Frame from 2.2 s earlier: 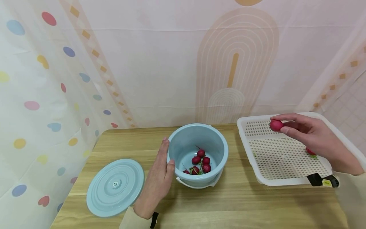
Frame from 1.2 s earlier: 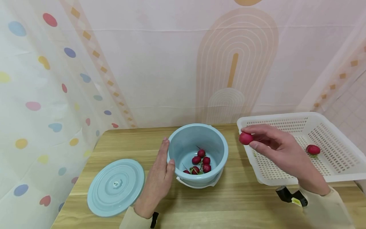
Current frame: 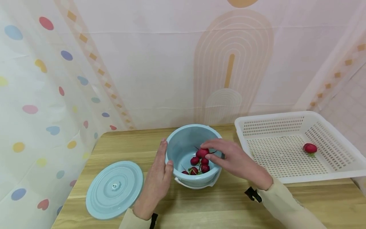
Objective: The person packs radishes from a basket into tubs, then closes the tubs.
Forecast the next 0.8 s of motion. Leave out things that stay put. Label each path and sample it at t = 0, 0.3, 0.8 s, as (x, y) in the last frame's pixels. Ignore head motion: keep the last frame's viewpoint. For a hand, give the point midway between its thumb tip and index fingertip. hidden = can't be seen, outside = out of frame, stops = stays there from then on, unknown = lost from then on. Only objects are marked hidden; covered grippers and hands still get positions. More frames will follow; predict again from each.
red radish: (204, 153) (202, 168) (202, 168)
right hand: (195, 153) (199, 153) (229, 151)

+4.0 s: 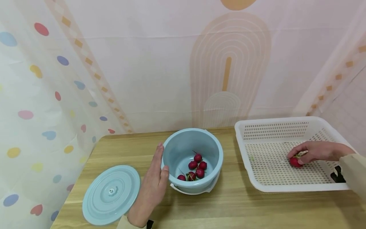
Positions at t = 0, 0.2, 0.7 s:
red radish with green stem: (296, 162) (296, 161) (292, 144)
right hand: (283, 160) (283, 159) (281, 141)

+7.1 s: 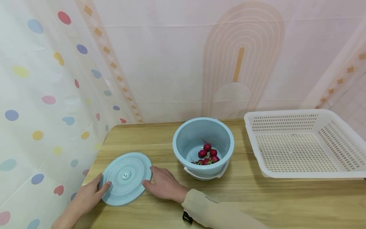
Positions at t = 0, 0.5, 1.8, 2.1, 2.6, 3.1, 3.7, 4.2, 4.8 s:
round light blue lid: (126, 178) (125, 177) (121, 168) (122, 167) (130, 163) (147, 157) (169, 150) (183, 145) (196, 142)
left hand: (98, 176) (98, 175) (87, 171) (88, 168) (91, 163) (107, 158) (127, 151) (142, 145) (156, 140)
right hand: (139, 172) (140, 170) (139, 164) (140, 163) (150, 160) (169, 152) (193, 143) (207, 138) (217, 133)

